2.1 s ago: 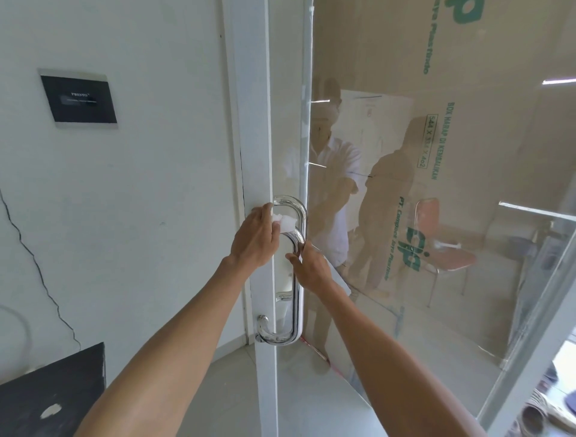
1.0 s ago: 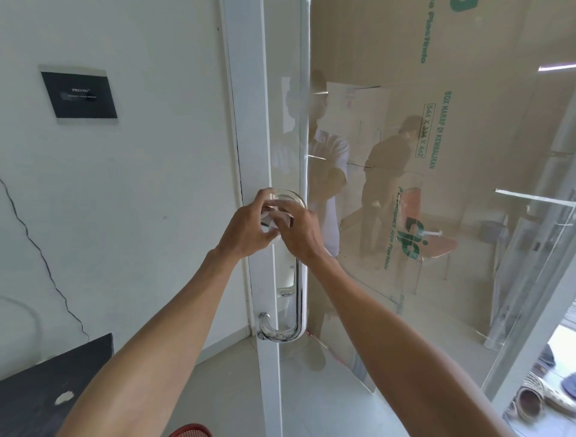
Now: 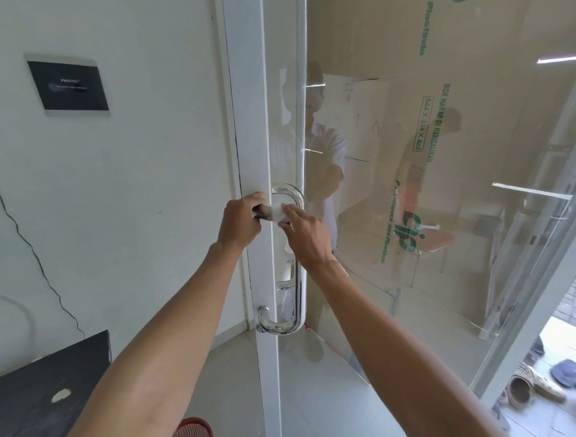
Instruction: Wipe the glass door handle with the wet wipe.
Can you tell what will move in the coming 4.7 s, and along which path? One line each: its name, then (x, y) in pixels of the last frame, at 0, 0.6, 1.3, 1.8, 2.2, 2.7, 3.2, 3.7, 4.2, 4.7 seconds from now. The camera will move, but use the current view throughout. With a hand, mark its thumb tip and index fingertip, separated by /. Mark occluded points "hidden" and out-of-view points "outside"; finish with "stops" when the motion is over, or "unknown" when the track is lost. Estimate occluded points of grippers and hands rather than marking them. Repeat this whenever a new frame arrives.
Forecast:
white wet wipe: (278, 214) (277, 214) (286, 221) (285, 235) (290, 248) (293, 224) (294, 265) (293, 262) (295, 295) (294, 254)
right hand: (282, 222)/(285, 209) (290, 240)/(281, 204) (284, 224)/(300, 217) (286, 230)/(296, 227) (285, 240)/(297, 244) (281, 225)/(296, 218) (293, 259)/(298, 259) (290, 255)/(299, 257) (292, 292)/(298, 293) (294, 247)/(300, 246)

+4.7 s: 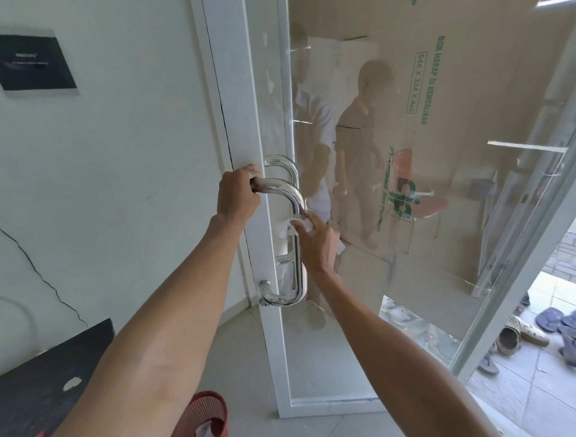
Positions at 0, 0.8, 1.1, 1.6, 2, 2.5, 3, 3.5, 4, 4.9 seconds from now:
white wet wipe: (293, 226) (295, 286) (290, 293) (286, 305) (287, 290) (288, 292) (290, 291) (289, 295) (293, 295) (279, 291)
left hand: (243, 192)/(258, 184) (243, 193)/(258, 185) (244, 192)/(257, 186) (244, 194)/(256, 188) (248, 200)/(252, 164) (280, 293)/(284, 274) (285, 297)/(286, 300) (277, 302)/(281, 308) (293, 307)/(294, 299) (286, 330)/(285, 291)
right hand: (293, 219)/(299, 218) (291, 283)/(301, 274) (291, 290)/(298, 291) (287, 308)/(292, 315) (292, 287)/(297, 288) (294, 287)/(296, 292) (305, 272)/(310, 276) (295, 246)/(301, 236) (299, 246)/(301, 238) (295, 250)/(302, 242)

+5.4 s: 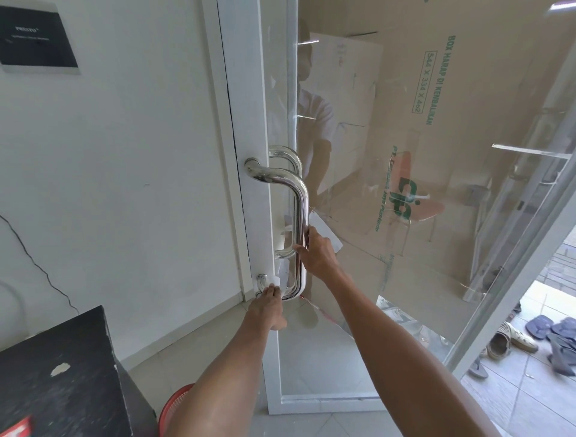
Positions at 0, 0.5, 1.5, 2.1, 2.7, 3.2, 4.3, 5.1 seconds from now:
white wet wipe: (273, 282) (272, 282) (268, 278) (265, 276) (261, 275) (264, 277) (261, 287) (267, 290)
left hand: (277, 317)/(276, 281) (273, 312)/(273, 282) (280, 319)/(269, 283) (283, 307)/(262, 278) (287, 296)/(259, 278) (263, 273)/(264, 282) (266, 279)/(264, 285) (284, 297)/(274, 293)
right hand: (295, 244)/(303, 238) (293, 247)/(304, 239) (292, 249)/(302, 241) (294, 252)/(302, 244) (293, 250)/(301, 238) (294, 249)/(302, 240) (294, 253)/(303, 244) (295, 256)/(303, 245)

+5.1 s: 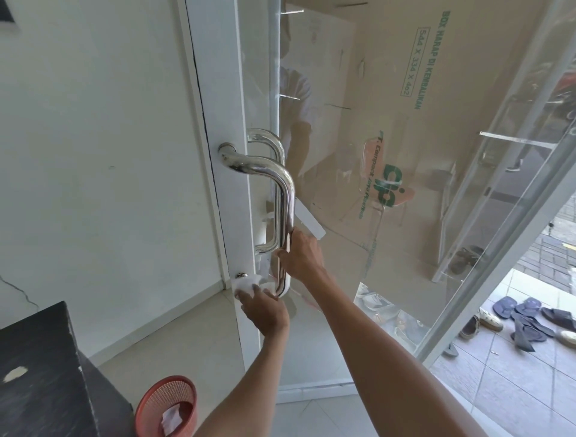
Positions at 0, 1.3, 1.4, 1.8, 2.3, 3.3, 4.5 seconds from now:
white wet wipe: (247, 286) (270, 291) (266, 292) (269, 296) (268, 298) (253, 280) (246, 304)
left hand: (265, 293)/(254, 288) (266, 293)/(261, 281) (258, 290)/(248, 275) (263, 292)/(250, 277) (262, 290)/(250, 274) (251, 293)/(254, 275) (237, 286)/(247, 279)
right hand: (277, 250)/(286, 238) (277, 249)/(286, 240) (278, 249)/(286, 240) (278, 248)/(284, 236) (276, 247)/(286, 237) (283, 249)/(288, 245) (269, 319)/(260, 302)

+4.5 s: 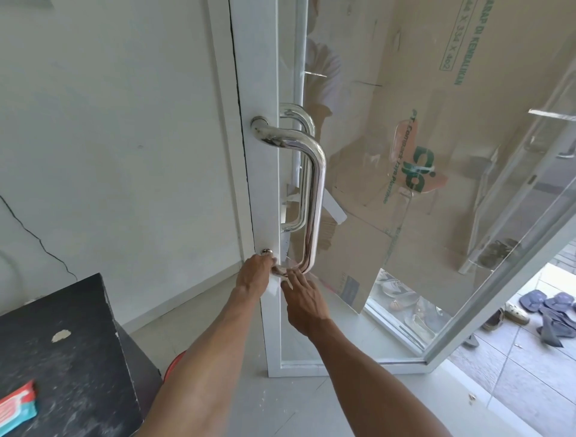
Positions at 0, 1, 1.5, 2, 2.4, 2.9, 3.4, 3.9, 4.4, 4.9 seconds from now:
white wet wipe: (272, 283) (290, 268) (292, 267) (302, 227) (304, 243) (304, 238) (306, 206) (305, 208) (302, 241) (303, 152)
left hand: (263, 265)/(273, 259) (270, 286)/(283, 245) (271, 285)/(280, 258) (263, 264)/(270, 232) (262, 252)/(269, 215) (268, 195)/(245, 173) (262, 195)/(247, 185) (258, 198)/(246, 191) stops
right hand: (295, 298)/(285, 282) (301, 261)/(308, 266) (303, 261)/(308, 271) (305, 219)/(316, 212) (305, 234)/(321, 243) (306, 232)/(313, 227) (303, 205)/(322, 190) (305, 197)/(317, 197) (309, 230)/(315, 226) (299, 155)/(310, 134)

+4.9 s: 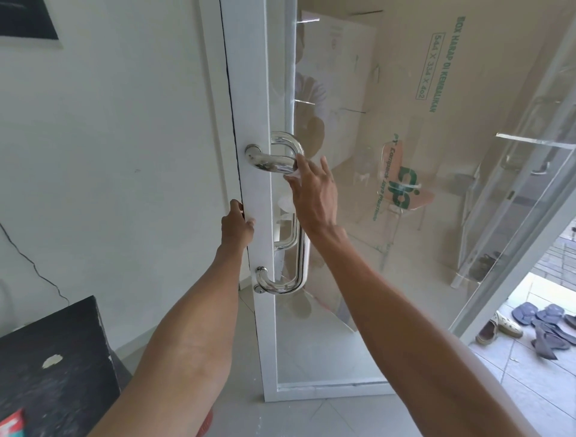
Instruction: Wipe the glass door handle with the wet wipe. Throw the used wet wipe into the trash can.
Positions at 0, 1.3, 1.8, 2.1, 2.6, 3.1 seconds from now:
white wet wipe: (292, 175) (295, 208) (271, 343) (197, 333) (189, 382) (193, 417)
left hand: (249, 220)/(242, 214) (249, 220)/(243, 212) (219, 288)/(222, 281) (187, 329)/(188, 335) (181, 391)/(185, 389) (185, 410)/(181, 409)
right hand: (289, 178)/(299, 159) (295, 205)/(312, 199) (271, 333)/(274, 328) (205, 323)/(206, 316) (187, 384)/(191, 374) (190, 409)/(192, 396)

